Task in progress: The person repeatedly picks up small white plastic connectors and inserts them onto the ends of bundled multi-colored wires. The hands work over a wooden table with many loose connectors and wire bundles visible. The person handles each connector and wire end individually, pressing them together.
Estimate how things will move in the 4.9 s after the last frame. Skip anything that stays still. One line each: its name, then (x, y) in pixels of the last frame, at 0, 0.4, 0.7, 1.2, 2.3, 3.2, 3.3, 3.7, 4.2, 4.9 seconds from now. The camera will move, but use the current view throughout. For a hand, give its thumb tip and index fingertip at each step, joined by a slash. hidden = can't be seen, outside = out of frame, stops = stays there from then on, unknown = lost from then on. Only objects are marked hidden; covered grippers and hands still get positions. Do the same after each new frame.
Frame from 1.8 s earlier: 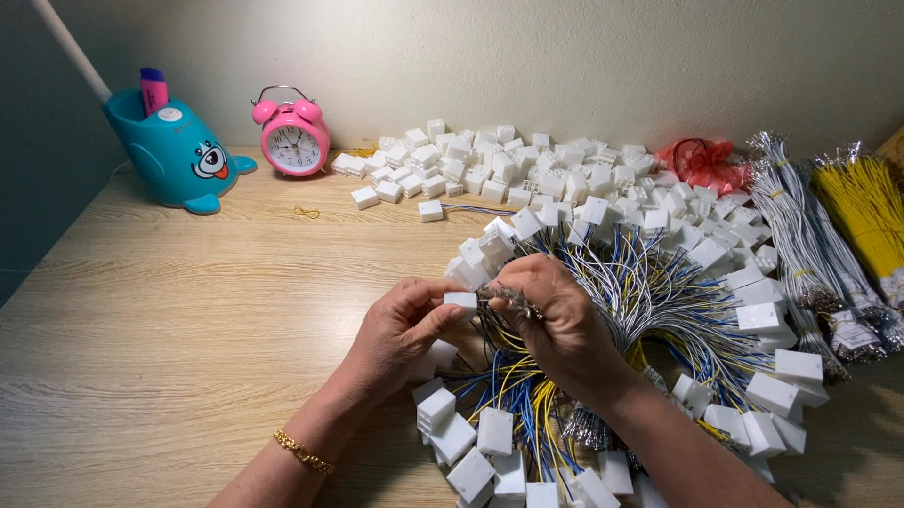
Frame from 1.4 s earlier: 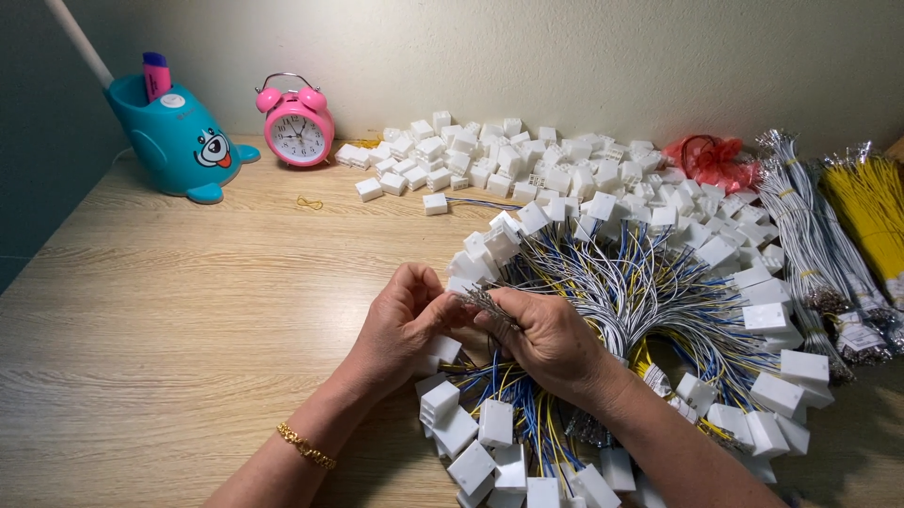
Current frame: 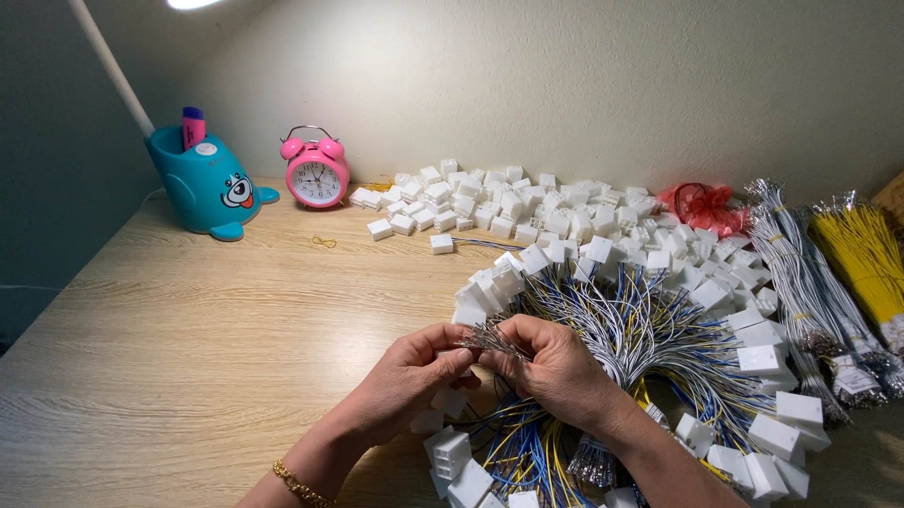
bunch of grey wires with metal terminals: (494, 340) (494, 341) (496, 338) (496, 338) (501, 345) (515, 351) (515, 353) (517, 352) stops
left hand: (470, 355)/(480, 347) (466, 349)/(471, 348) (466, 345)/(467, 351) (467, 347)/(466, 352) (461, 375)/(472, 349) (461, 363)/(466, 338) (462, 362)/(468, 341) (461, 371)/(474, 342) (456, 364)/(473, 350) (453, 353)/(475, 350)
right hand: (482, 357)/(499, 362) (480, 356)/(496, 361) (484, 352)/(498, 363) (483, 355)/(499, 358) (495, 349)/(501, 353) (501, 358)/(520, 366) (500, 358)/(522, 370) (504, 355)/(518, 361) (513, 373)/(517, 361) (518, 368)/(518, 358)

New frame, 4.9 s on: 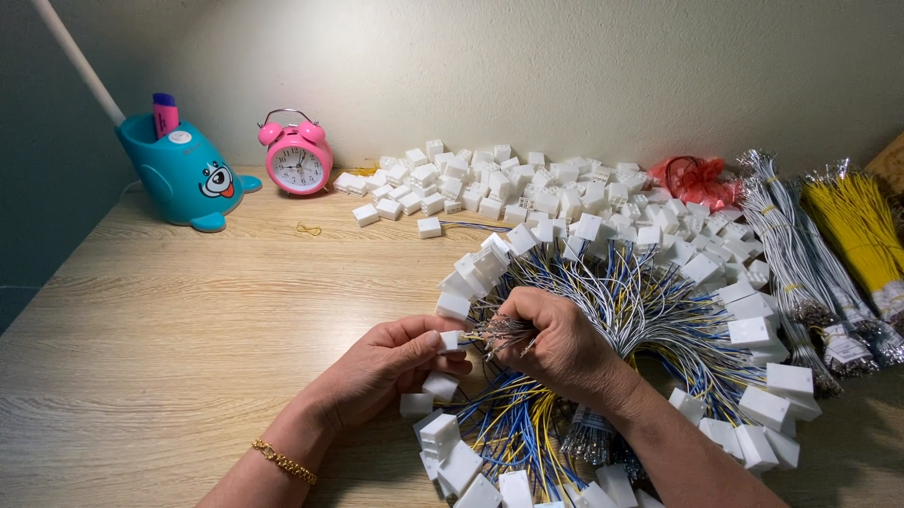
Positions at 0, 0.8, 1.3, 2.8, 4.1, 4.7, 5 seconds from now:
bunch of grey wires with metal terminals: (508, 330) (500, 339) (494, 341) (493, 332) (484, 323) (485, 328) (489, 334)
left hand: (439, 338)/(463, 335) (448, 335)/(467, 338) (449, 332)/(466, 339) (441, 319)/(463, 328) (435, 313)/(456, 344) (441, 317)/(458, 344) (444, 320)/(465, 334)
right hand: (503, 351)/(506, 340) (481, 346)/(493, 345) (479, 348)/(489, 343) (479, 340)/(486, 334) (471, 335)/(493, 340) (470, 339)/(491, 338) (476, 342)/(487, 341)

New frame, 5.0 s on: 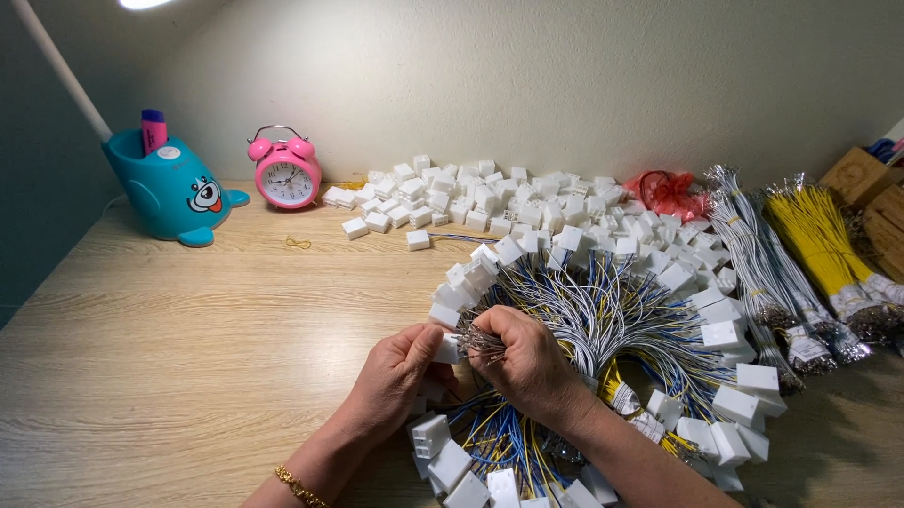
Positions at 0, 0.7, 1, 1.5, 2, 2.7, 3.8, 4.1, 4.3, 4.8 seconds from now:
bunch of grey wires with metal terminals: (483, 343) (480, 344) (490, 342) (494, 343) (492, 344) (491, 348) (453, 387) (468, 341) (480, 326) (480, 322)
white plastic connector: (446, 349) (453, 353) (448, 348) (447, 346) (454, 349) (456, 351) (456, 331) (450, 316) stops
left hand: (438, 330)/(458, 344) (440, 329)/(459, 348) (433, 325)/(457, 350) (433, 324)/(458, 343) (445, 328)/(463, 344) (448, 330)/(467, 350) (438, 321)/(443, 335) (435, 318)/(443, 328) (434, 332)/(441, 327) (450, 348)/(453, 339)
right hand: (472, 351)/(480, 350) (470, 349)/(477, 349) (473, 342)/(487, 353) (479, 341)/(489, 348) (481, 343)/(490, 347) (481, 348)/(486, 349) (446, 400)/(466, 391) (457, 360)/(472, 368) (467, 344)/(478, 358) (465, 341)/(485, 359)

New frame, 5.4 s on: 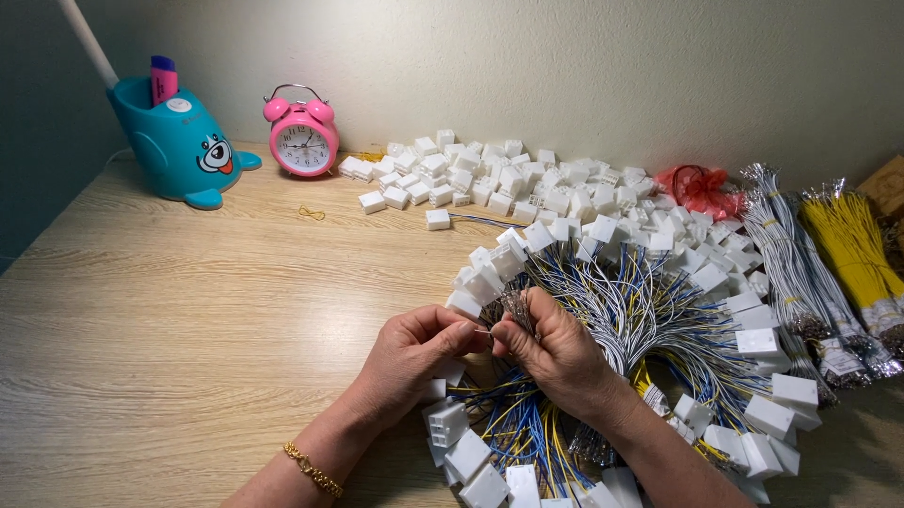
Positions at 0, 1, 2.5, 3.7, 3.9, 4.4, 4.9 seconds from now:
bunch of grey wires with metal terminals: (516, 310) (510, 332) (519, 337) (522, 358) stops
white plastic connector: (449, 373) (449, 373) (459, 373) (459, 352) (460, 351) (462, 351) (470, 355)
left hand: (470, 329)/(480, 338) (470, 331)/(474, 319) (463, 390)/(475, 368) (465, 370)/(471, 351) (465, 368)/(467, 348) (466, 367)/(470, 350) (477, 366)/(488, 350)
right hand: (498, 327)/(507, 335) (499, 341)/(500, 341) (512, 345)/(511, 347) (523, 364)/(529, 360) (525, 367)/(528, 363) stops

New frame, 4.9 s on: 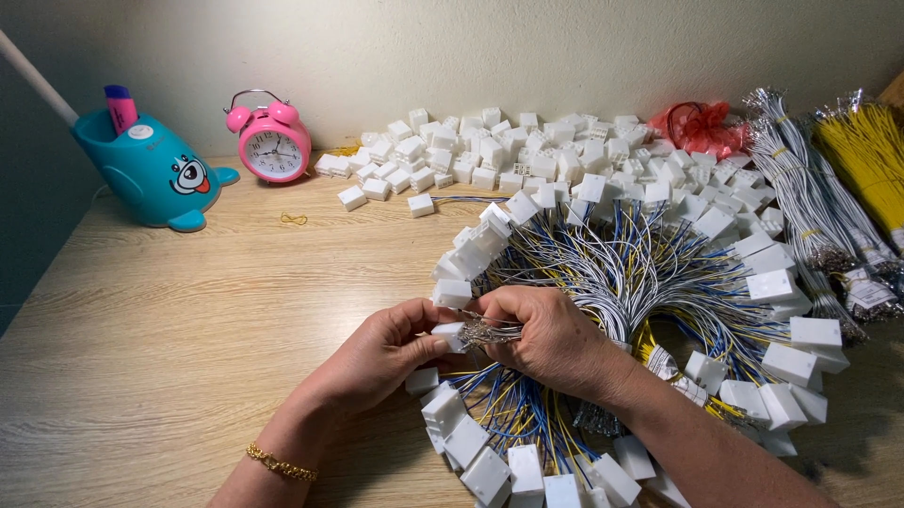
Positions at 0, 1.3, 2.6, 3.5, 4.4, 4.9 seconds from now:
bunch of grey wires with metal terminals: (490, 332) (487, 326) (464, 340) (474, 317) (478, 329) (478, 327)
white plastic connector: (449, 336) (450, 337) (447, 303) (453, 295) stops
white plastic connector: (421, 380) (421, 380) (421, 380) (421, 380) (424, 365) (429, 344)
left hand: (455, 347)/(466, 329) (445, 341)/(459, 330) (440, 318)/(436, 301) (436, 323)/(438, 324) (422, 383)/(431, 355) (431, 342)/(444, 335)
right hand: (493, 340)/(495, 337) (469, 332)/(479, 331) (449, 351)/(438, 334) (456, 329)/(466, 337) (479, 338)/(477, 339) (483, 336)/(478, 338)

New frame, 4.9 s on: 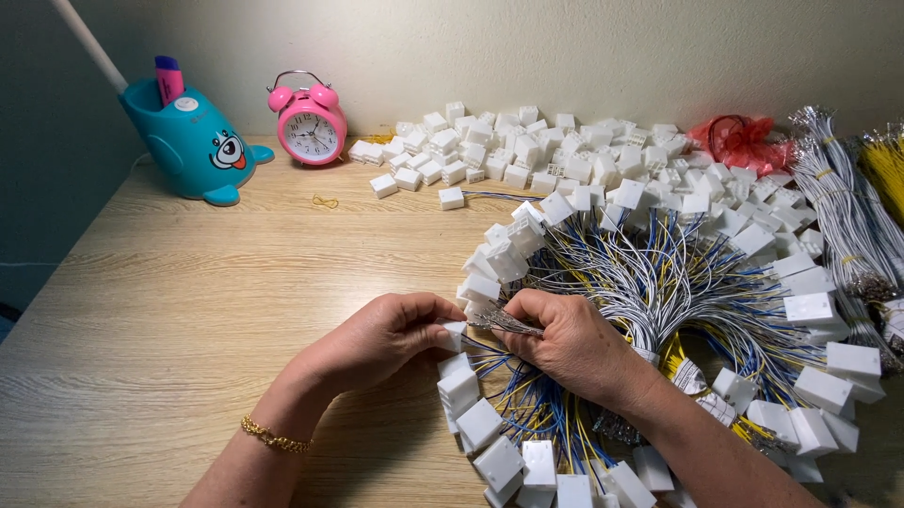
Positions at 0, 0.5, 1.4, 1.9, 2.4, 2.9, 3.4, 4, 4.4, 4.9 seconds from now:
white plastic connector: (451, 336) (453, 331) (462, 333) (472, 333) stops
left hand: (454, 334)/(467, 328) (450, 332)/(467, 320) (457, 334)/(473, 318) (477, 333)/(490, 319) (472, 335)/(483, 322) (480, 332)/(491, 319) stops

